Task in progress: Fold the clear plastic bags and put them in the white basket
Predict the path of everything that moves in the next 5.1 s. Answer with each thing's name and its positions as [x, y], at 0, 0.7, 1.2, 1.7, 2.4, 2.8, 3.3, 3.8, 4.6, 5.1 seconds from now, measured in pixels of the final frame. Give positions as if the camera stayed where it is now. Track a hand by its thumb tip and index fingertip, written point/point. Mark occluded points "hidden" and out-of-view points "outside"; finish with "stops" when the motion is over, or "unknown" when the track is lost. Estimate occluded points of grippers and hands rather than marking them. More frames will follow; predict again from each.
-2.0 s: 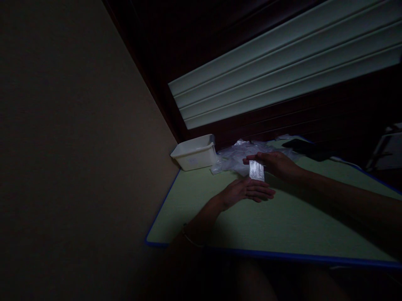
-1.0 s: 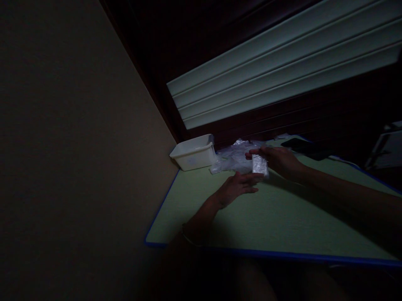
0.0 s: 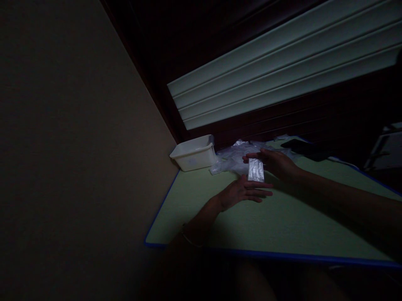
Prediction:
folded clear plastic bag: [256, 171] [253, 180] [249, 175] [246, 170] [248, 181] [249, 181] [249, 180] [249, 178] [247, 176] [245, 175]
left hand: [243, 171]/[272, 187] [248, 174]/[251, 180] [247, 173]/[248, 177] [245, 170]/[246, 177] [244, 170]/[243, 175] [244, 171]/[244, 175] [243, 171]/[243, 173] [241, 172]/[242, 170] [246, 173]/[241, 173] [243, 172]/[239, 171]
right hand: [259, 149]/[249, 156] [252, 157]/[243, 165] [249, 163]/[245, 148] [246, 167]/[251, 170] [245, 172]/[250, 175] [246, 171]/[249, 173] [247, 169]/[248, 170] [250, 169]/[249, 170] [248, 170]/[245, 164] [247, 173]/[250, 174]

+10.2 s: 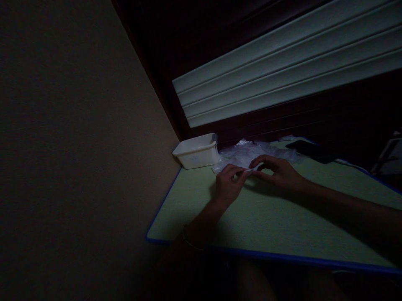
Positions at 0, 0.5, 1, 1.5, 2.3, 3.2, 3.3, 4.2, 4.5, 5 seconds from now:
right hand: [253, 173]/[252, 169] [253, 175]/[250, 173] [253, 173]/[251, 172] [253, 174]/[251, 171] [253, 175]/[253, 174] [254, 176]/[252, 175] [253, 175]/[252, 175] [253, 176]/[251, 175] [252, 177]/[252, 176] [250, 179]/[246, 179]

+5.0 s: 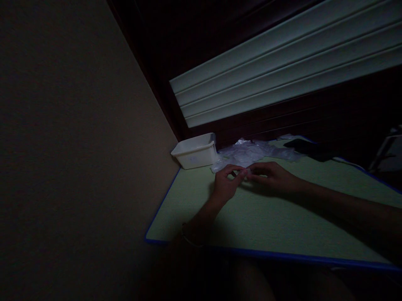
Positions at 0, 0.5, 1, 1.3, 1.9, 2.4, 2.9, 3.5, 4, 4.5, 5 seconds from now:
left hand: [247, 171]/[246, 171] [245, 169]/[243, 168] [249, 171]/[245, 172] [248, 170]/[244, 171] [248, 172]/[244, 161] [246, 170]/[244, 169] [247, 172]/[253, 169] [250, 172]/[250, 171] [242, 166]/[244, 165] [243, 167]/[246, 166] [245, 168]/[240, 162]
right hand: [248, 178]/[245, 178] [248, 174]/[247, 172] [249, 171]/[251, 170] [249, 172]/[251, 171] [248, 173]/[251, 174] [246, 176]/[250, 175] [248, 176]/[248, 174] [248, 169]/[246, 169] [248, 168]/[251, 175] stops

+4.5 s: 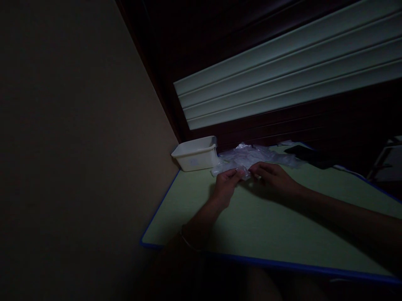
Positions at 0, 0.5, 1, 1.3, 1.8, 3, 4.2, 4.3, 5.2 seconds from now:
folded clear plastic bag: [245, 174] [245, 175] [248, 177] [249, 179] [251, 177] [251, 179] [250, 181] stops
left hand: [244, 171]/[247, 170] [246, 173]/[240, 167] [248, 174]/[243, 174] [252, 178]/[243, 174] [257, 182]/[254, 188] [254, 179]/[255, 187] [252, 182]/[249, 186] [249, 181]/[246, 182] [245, 174]/[247, 177]
right hand: [251, 169]/[252, 176] [250, 170]/[251, 177] [251, 169]/[252, 176] [248, 174]/[249, 179] [251, 171]/[250, 176] [250, 171]/[248, 176] [251, 176]/[253, 181] stops

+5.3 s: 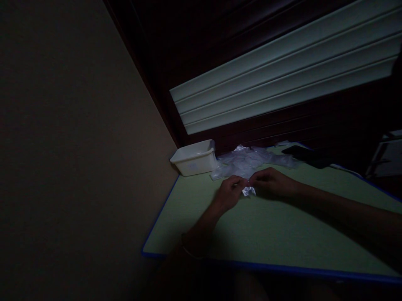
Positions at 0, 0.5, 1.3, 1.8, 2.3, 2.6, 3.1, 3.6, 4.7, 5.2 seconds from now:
folded clear plastic bag: [248, 190] [248, 186] [245, 180] [245, 179] [244, 185] [244, 184] [244, 183] stops
left hand: [246, 180]/[249, 186] [239, 176]/[240, 185] [249, 182]/[245, 185] [245, 183]/[244, 175] [241, 181]/[240, 171] [242, 179]/[251, 178] [242, 179]/[251, 181] [242, 179]/[249, 181] [242, 179]/[248, 184] [247, 184]/[249, 180]
right hand: [250, 184]/[251, 189] [250, 180]/[251, 185] [250, 176]/[251, 181] [251, 176]/[249, 179] [253, 186]/[250, 187] [252, 185]/[250, 189] [251, 184]/[252, 189] [250, 182]/[250, 187] [251, 178]/[253, 185] [250, 181]/[254, 187]

